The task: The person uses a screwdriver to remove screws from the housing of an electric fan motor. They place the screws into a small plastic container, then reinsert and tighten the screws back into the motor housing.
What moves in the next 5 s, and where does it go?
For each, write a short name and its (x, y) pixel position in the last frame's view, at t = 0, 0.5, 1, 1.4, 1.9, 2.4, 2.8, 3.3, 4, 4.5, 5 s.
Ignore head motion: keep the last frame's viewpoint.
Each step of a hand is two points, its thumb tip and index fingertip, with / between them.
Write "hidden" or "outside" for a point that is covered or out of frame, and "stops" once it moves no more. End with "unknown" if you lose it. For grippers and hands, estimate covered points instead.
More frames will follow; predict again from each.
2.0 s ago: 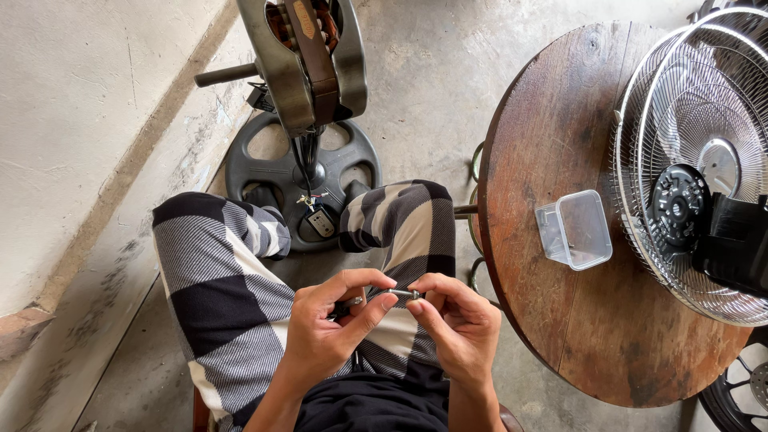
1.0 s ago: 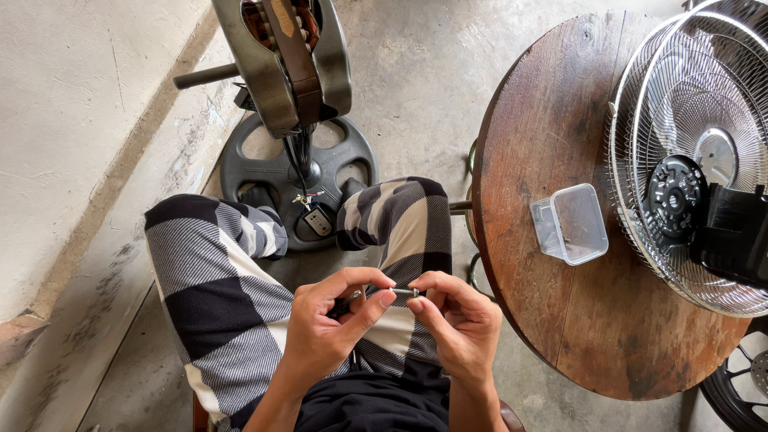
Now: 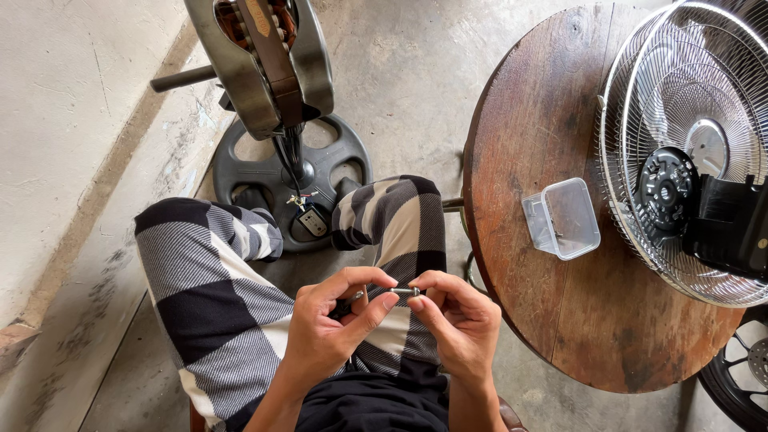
silver screw: (404, 290) (406, 290) (408, 288) (424, 288) (476, 290) (533, 282) (556, 251) (557, 231) hidden hidden hidden
short black-handled screwdriver: (344, 304) (345, 305) (348, 305) (366, 301) (424, 294) (497, 276) (506, 249) (502, 229) (503, 222) (470, 226) (385, 247)
left hand: (393, 302)/(390, 281) (394, 302)/(392, 282) (397, 303)/(396, 274) (411, 299)/(412, 278) (464, 292)/(467, 277) (529, 284)/(537, 261) (532, 252)/(534, 241) (526, 233)/(525, 223) (527, 226)/(521, 201) (497, 224)/(489, 205) (418, 231)/(413, 222)
right hand: (412, 300)/(417, 280) (413, 297)/(417, 282) (416, 297)/(419, 277) (429, 296)/(433, 278) (477, 304)/(484, 284) (536, 292)/(549, 278) (554, 261)/(573, 253) (553, 241)/(575, 231) (556, 260)/(584, 243) (556, 255)/(595, 239) (494, 245)/(530, 216)

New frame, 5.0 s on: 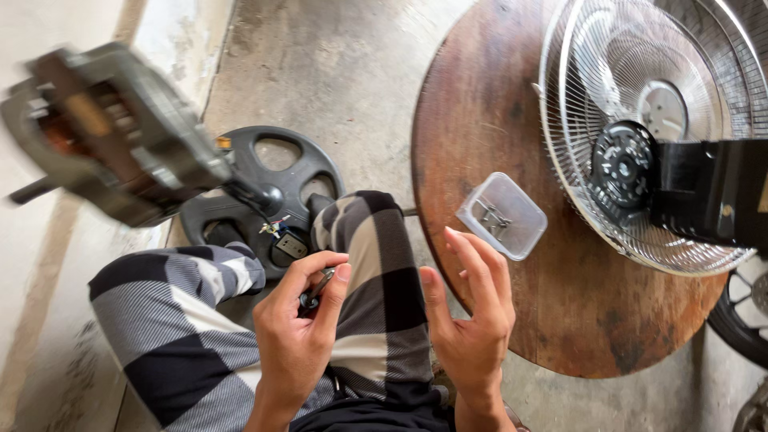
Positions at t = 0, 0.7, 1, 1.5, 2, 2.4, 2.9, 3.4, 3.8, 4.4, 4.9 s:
short black-handled screwdriver: (312, 294) (55, 279) (70, 226) (95, 253) (152, 277) (82, 211) (101, 150) (97, 184) (98, 200) (98, 197) (120, 193)
fan motor body with shaft: (114, 132) (114, 132) (107, 112) (115, 104) (116, 105) (115, 96) (126, 63) (127, 73) (127, 87) (126, 88) (144, 84)
metal motor front cover: (74, 168) (74, 168) (65, 147) (95, 150) (127, 157) (134, 147) (155, 112) (160, 123) (160, 138) (160, 141) (176, 137)
left hand: (344, 269)/(339, 260) (85, 233)/(52, 215) (90, 193)/(60, 167) (129, 220)/(111, 203) (191, 251)/(176, 228) (109, 188)/(95, 159) (145, 146)/(128, 124) (123, 157)/(112, 137) (124, 171)/(109, 151) (132, 169)/(124, 150) (159, 176)/(112, 142)
right hand: (425, 268)/(452, 234) (218, 244)/(220, 194) (185, 214)/(205, 157) (222, 188)/(233, 127) (245, 159)/(245, 97) (250, 139)/(231, 77) (250, 100)/(233, 28) (262, 120)/(265, 67) (262, 132)/(265, 81) (255, 141)/(255, 88) (264, 134)/(260, 80)

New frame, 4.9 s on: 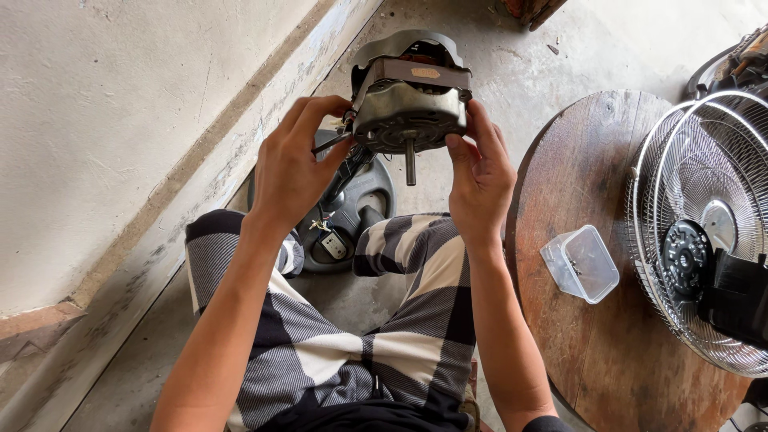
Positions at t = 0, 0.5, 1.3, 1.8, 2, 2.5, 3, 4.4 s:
short black-handled screwdriver: (325, 145) (319, 149) (327, 165) (326, 164) (326, 166) (322, 169) (319, 172) (323, 229)
metal motor front cover: (409, 120) (408, 123) (404, 136) (406, 140) (405, 143) (403, 144) (400, 148) (404, 205)
left hand: (355, 143)/(346, 105) (347, 140)/(352, 112) (367, 164)/(351, 132) (366, 168)/(352, 139) (364, 170)/(352, 143) (366, 176)/(350, 146) (362, 176)/(351, 149) (368, 234)/(363, 209)
right hand: (450, 140)/(472, 100) (450, 142)/(472, 103) (446, 158)/(469, 123) (446, 164)/(470, 128) (445, 167)/(469, 129) (444, 164)/(465, 127) (440, 169)/(461, 134) (448, 215)/(464, 179)

